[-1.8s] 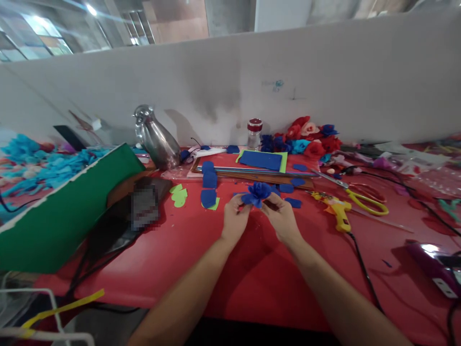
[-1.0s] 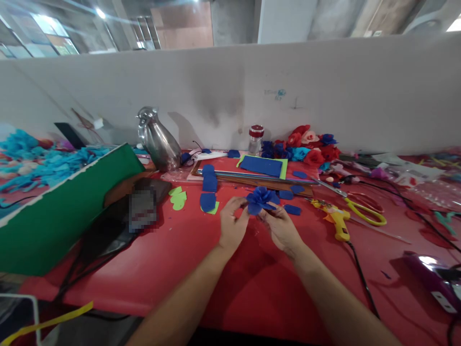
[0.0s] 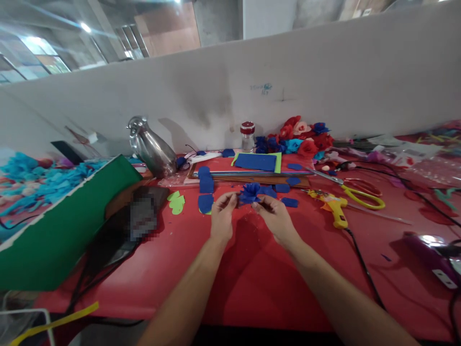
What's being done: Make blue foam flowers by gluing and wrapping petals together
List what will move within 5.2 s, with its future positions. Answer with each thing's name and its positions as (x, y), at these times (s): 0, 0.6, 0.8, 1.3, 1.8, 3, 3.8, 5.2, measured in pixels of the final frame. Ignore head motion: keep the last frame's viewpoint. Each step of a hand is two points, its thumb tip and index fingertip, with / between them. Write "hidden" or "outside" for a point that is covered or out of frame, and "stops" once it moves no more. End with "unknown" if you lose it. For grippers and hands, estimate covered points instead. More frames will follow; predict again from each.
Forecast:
left hand: (238, 196)/(239, 195) (250, 202)/(250, 202) (250, 204)/(250, 203) (247, 202)/(248, 206) (251, 206)/(251, 208) (250, 204)/(248, 202) (250, 202)/(249, 208) (252, 204)/(249, 202)
right hand: (251, 204)/(254, 208) (251, 205)/(252, 206) (251, 207)/(251, 208) (251, 207)/(251, 208) (253, 209)/(251, 208) (252, 208)/(248, 208) (256, 205)/(256, 200) (268, 197)/(264, 199)

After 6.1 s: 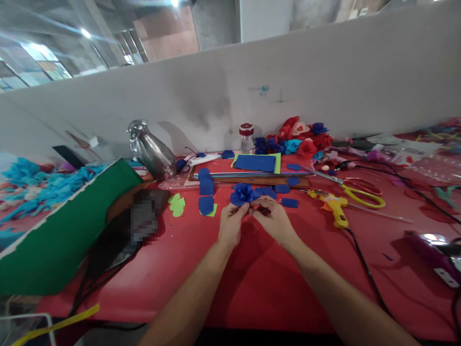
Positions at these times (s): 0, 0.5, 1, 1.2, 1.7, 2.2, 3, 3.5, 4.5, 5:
blue foam flower: (242, 195) (247, 195) (246, 199) (246, 201) (251, 207) (248, 201) (355, 78) (302, 115) stops
left hand: (250, 204)/(249, 202) (252, 205)/(252, 203) (250, 208)/(246, 208) (250, 209)/(246, 207) (253, 211)/(246, 208) (254, 209)/(248, 199) (246, 209)/(256, 200) (247, 208)/(258, 199) (239, 202)/(243, 208) (191, 213)/(193, 211)
right hand: (252, 209)/(250, 207) (254, 208)/(249, 210) (253, 211)/(247, 213) (254, 214)/(247, 214) (257, 216)/(253, 217) (256, 213)/(249, 215) (333, 96)/(333, 99) (327, 130)/(323, 128) (251, 215)/(246, 220) (252, 234)/(247, 233)

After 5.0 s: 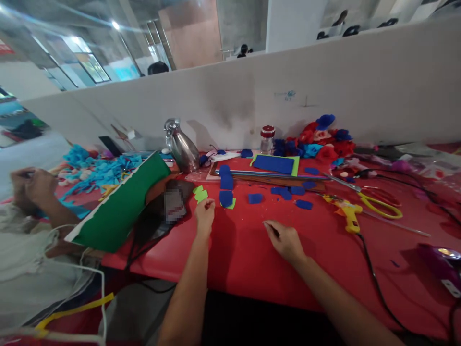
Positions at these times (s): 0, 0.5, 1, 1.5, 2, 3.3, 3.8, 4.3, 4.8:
blue foam petal: (304, 205) (304, 205) (304, 205) (304, 205) (304, 205) (304, 205) (298, 203) (289, 199) (288, 222)
left hand: (212, 204)/(215, 202) (230, 208)/(234, 207) (255, 199)/(250, 192) (244, 197)/(248, 192) (245, 196)/(250, 191) (267, 201)/(272, 198) (275, 207)/(279, 201) (285, 203)/(284, 196) (288, 205)/(284, 205)
right hand: (267, 227)/(262, 226) (266, 227)/(261, 227) (264, 227)/(258, 227) (269, 219)/(263, 220) (285, 201)/(284, 199) (316, 190)/(308, 186) (299, 208)/(297, 206) (291, 194)/(291, 198) (288, 196)/(288, 198)

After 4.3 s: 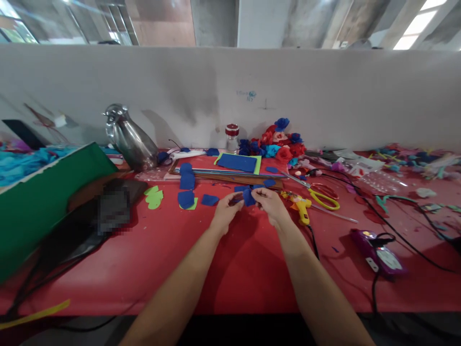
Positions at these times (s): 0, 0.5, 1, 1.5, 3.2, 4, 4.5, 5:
blue foam petal: (249, 197) (248, 222) (244, 215) (254, 221) stops
blue foam petal: (269, 183) (269, 183) (269, 183) (269, 183) (273, 182) (247, 193) (235, 200) (238, 214)
blue foam petal: (238, 197) (245, 198) (228, 192) (248, 193) (255, 200) stops
thin wire stem: hidden hidden hidden hidden hidden (230, 191) (216, 188) (231, 195)
left hand: (245, 201)/(245, 194) (247, 203)/(244, 204) (231, 195)/(230, 196) (244, 200)/(243, 199) (220, 181)/(224, 180) (248, 195)/(241, 199) (232, 193)/(227, 196) (239, 204)/(238, 204)
right hand: (250, 192)/(251, 196) (247, 194)/(248, 197) (253, 214)/(249, 212) (248, 197)/(252, 200) (274, 178)/(268, 185) (242, 192)/(244, 193) (247, 201)/(241, 198) (262, 203)/(257, 202)

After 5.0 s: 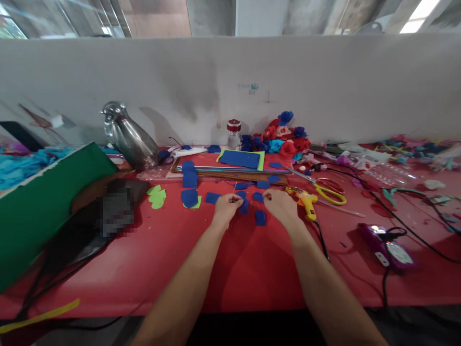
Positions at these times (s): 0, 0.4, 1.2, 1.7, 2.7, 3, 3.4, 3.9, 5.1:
blue foam petal: (258, 197) (258, 199) (246, 199) (244, 198) hidden hidden hidden hidden hidden
thin wire stem: (235, 192) (236, 191) (232, 190) (232, 190) (216, 184) (219, 185) (231, 188) (229, 189) (239, 194)
left hand: (244, 202)/(242, 202) (243, 203)/(244, 197) (247, 197)/(244, 198) (243, 201)/(241, 198) (232, 193)/(231, 189) (235, 194)/(234, 191) (247, 197)/(245, 191) (244, 192)/(242, 196) (245, 195)/(243, 198)
right hand: (267, 200)/(261, 199) (263, 199)/(259, 198) (249, 198)/(248, 199) (250, 202)/(246, 195) (269, 188)/(266, 187) (263, 199)/(260, 198) (249, 192)/(252, 196) (249, 192)/(251, 198) (243, 197)/(242, 196)

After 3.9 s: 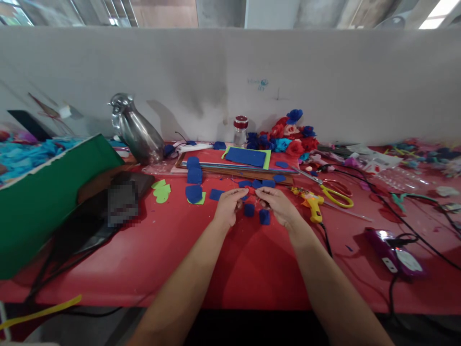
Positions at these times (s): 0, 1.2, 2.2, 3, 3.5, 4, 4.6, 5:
thin wire stem: (235, 186) (245, 192) (249, 190) (254, 190) (252, 192) (252, 190) (251, 190) (249, 193)
left hand: (250, 190)/(247, 194) (250, 193)/(248, 196) (252, 194)/(249, 196) (254, 192)/(255, 186) (253, 194)/(253, 189) (253, 194)/(252, 189) (250, 192)/(251, 190) (250, 195)/(248, 195)
right hand: (255, 191)/(256, 196) (249, 195)/(248, 194) (253, 190)/(253, 195) (261, 185)/(262, 186) (260, 185)/(261, 188) (257, 189)/(257, 187) (256, 189)/(258, 189) (251, 195)/(252, 198)

